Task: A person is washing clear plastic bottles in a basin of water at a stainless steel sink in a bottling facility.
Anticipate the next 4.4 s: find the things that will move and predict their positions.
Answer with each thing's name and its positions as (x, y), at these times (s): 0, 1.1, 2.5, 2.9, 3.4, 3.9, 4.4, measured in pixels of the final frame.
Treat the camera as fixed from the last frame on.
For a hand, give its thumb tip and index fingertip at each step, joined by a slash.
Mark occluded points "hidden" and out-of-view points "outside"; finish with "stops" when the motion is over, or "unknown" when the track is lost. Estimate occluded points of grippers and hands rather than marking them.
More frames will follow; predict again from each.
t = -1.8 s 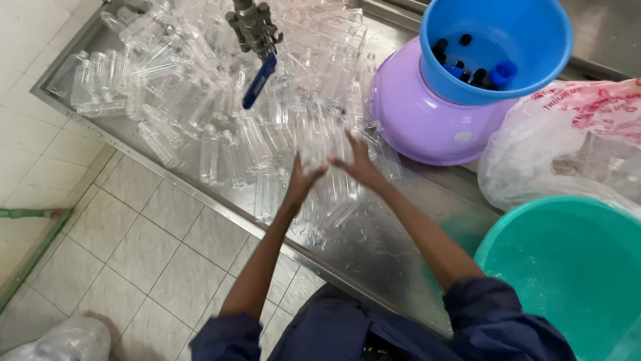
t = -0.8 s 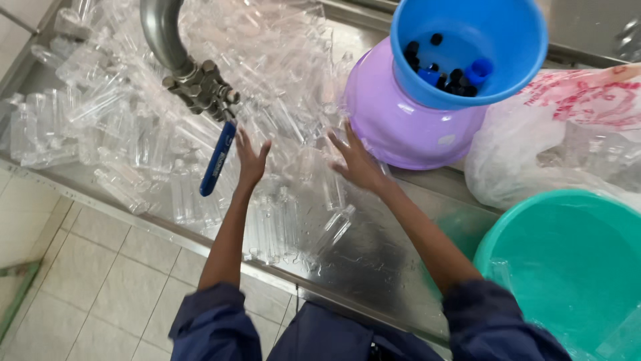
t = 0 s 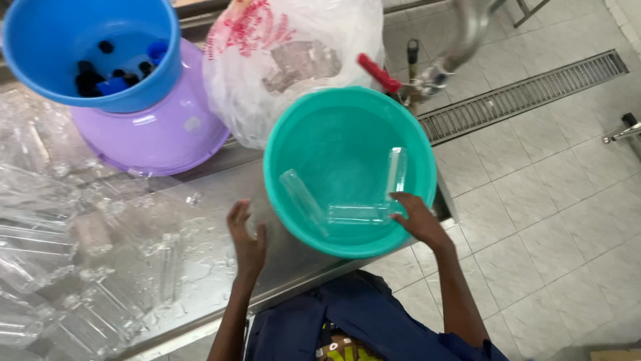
bunch of three clear plastic bottles: (353, 206) (357, 172) (343, 165) stops
left hand: (264, 227)/(249, 208) (329, 179)/(319, 148) (348, 184)/(310, 174) (349, 166)/(323, 168) (340, 169)/(310, 159) (338, 172)/(309, 162) (340, 172)/(311, 164)
right hand: (394, 223)/(391, 201) (395, 193)/(367, 190) (344, 176)/(353, 132) (339, 163)/(361, 132) (339, 164)/(360, 135) stops

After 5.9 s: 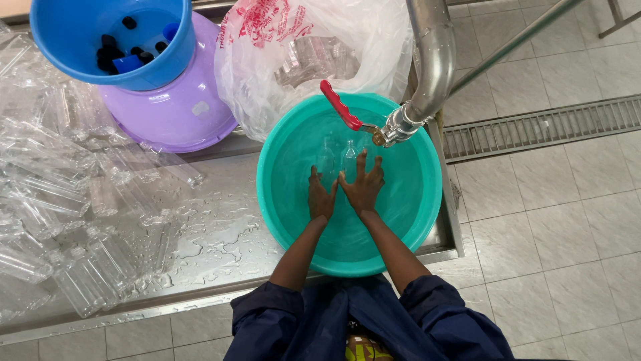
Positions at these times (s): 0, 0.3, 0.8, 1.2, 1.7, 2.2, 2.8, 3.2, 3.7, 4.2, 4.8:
bunch of three clear plastic bottles: (347, 165) (346, 164) (346, 163) (346, 163) (346, 164) (346, 163) (346, 163) (347, 164) (346, 195) (354, 225) (353, 231)
left hand: (339, 177)/(313, 163) (340, 176)/(313, 163) (341, 178)/(314, 163) (340, 179)/(313, 163) (341, 178)/(314, 163) (342, 178)/(314, 164) (343, 178)/(316, 163) (348, 175)/(331, 160) (340, 184)/(332, 182) (339, 223)/(345, 225) (346, 229)/(341, 223)
right hand: (339, 172)/(366, 147) (339, 171)/(366, 147) (339, 172)/(367, 146) (338, 173)/(366, 147) (339, 171)/(369, 147) (338, 171)/(369, 148) (340, 170)/(370, 148) (340, 168)/(371, 146) (358, 191)/(356, 187) (366, 225)/(359, 220) (369, 224)/(356, 230)

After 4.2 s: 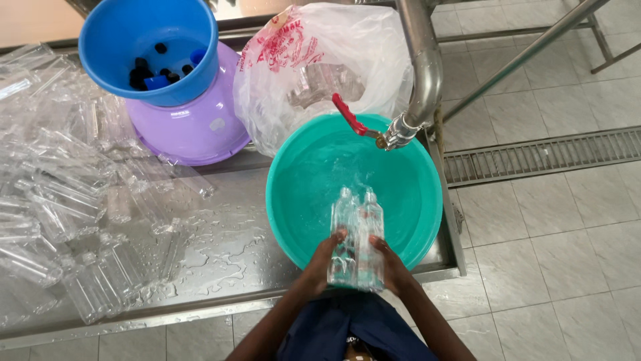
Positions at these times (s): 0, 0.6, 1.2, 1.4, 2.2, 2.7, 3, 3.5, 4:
bunch of three clear plastic bottles: (358, 240) (357, 245) (348, 239) (357, 248) (350, 261) (352, 265) (355, 266) (360, 268) (364, 270)
left hand: (344, 235)/(349, 239) (350, 241)/(345, 237) (344, 225)/(345, 231) (346, 244)/(348, 244) (325, 252)/(341, 261) (319, 266)/(332, 249) (321, 268)/(336, 248) (327, 267)/(348, 262) (331, 271)/(344, 257)
right hand: (370, 240)/(363, 236) (372, 238)/(360, 244) (360, 221)/(349, 228) (375, 242)/(365, 233) (385, 251)/(359, 249) (397, 278)/(365, 243) (403, 280)/(366, 241) (408, 271)/(371, 243) (411, 270)/(375, 245)

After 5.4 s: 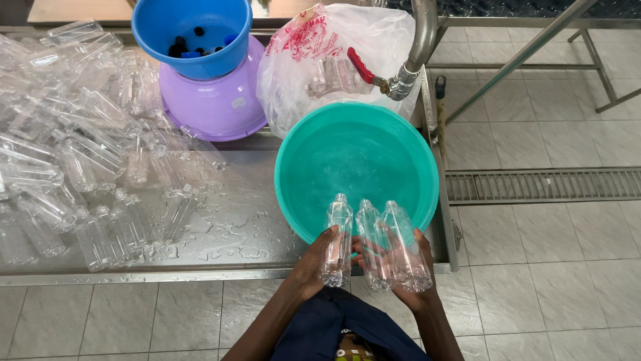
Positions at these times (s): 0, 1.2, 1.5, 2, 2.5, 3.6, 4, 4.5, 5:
bunch of three clear plastic bottles: (373, 245) (285, 234) (196, 221) (170, 200) (178, 179) hidden hidden hidden hidden
white plastic bag with red print: (339, 62) (339, 62) (339, 62) (339, 62) (339, 62) (340, 48) (344, 64) (332, 102) (335, 125)
left hand: (336, 233)/(359, 242) (264, 236)/(273, 229) (188, 223)/(175, 230) (158, 204)/(118, 200) (205, 187)/(171, 170) (313, 102)/(271, 63) (327, 56)/(335, 66) (331, 162)/(353, 146) (306, 177)/(314, 159)
right hand: (418, 236)/(380, 228) (303, 225)/(299, 209) (192, 214)/(212, 194) (226, 203)/(224, 196) (356, 178)/(354, 169) (393, 2)/outside (413, 98)/(400, 79) (365, 166)/(381, 138) (398, 178)/(392, 145)

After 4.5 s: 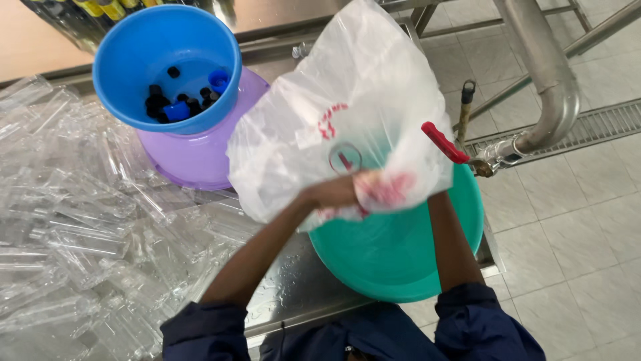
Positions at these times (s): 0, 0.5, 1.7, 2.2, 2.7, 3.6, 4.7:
white plastic bag with red print: (346, 130) (351, 152) (338, 149) (297, 138) (275, 136) (262, 179) (258, 178)
left hand: (370, 213)/(387, 186) (350, 240)/(348, 209) (231, 68)/(251, 47) (113, 59)/(138, 14) (170, 64)/(192, 41) (247, 226)/(224, 192) (268, 243)/(202, 247)
right hand: (393, 193)/(402, 156) (422, 191)/(408, 156) (413, 128)/(402, 125) (433, 134)/(413, 114) (293, 137)/(310, 138) (314, 215)/(307, 188) (318, 188)/(308, 123)

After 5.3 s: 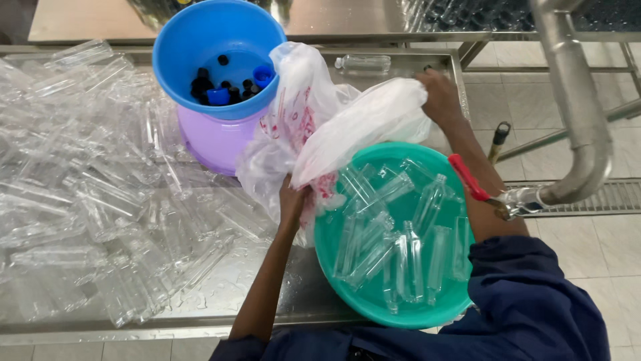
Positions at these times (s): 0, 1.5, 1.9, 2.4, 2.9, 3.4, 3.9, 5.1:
white plastic bag with red print: (325, 130) (363, 125) stops
clear plastic bottle: (414, 263) (414, 263) (414, 263) (414, 263) (414, 263) (410, 264) (395, 269) (397, 271)
clear plastic bottle: (461, 246) (461, 246) (461, 246) (455, 257) (457, 248) (458, 245) (453, 250) (423, 285)
left hand: (314, 183)/(291, 171) (360, 275)/(358, 255) (396, 270)/(366, 236) (390, 273)/(370, 232) (365, 303)/(389, 283) (430, 275)/(396, 240) (404, 269)/(371, 242) (416, 281)/(383, 249)
right hand: (405, 89)/(407, 88) (397, 279)/(421, 254) (453, 247)/(474, 234) (444, 247)/(461, 235) (424, 251)/(464, 228) (431, 245)/(470, 226) (437, 253)/(466, 233) (429, 326)/(398, 283)

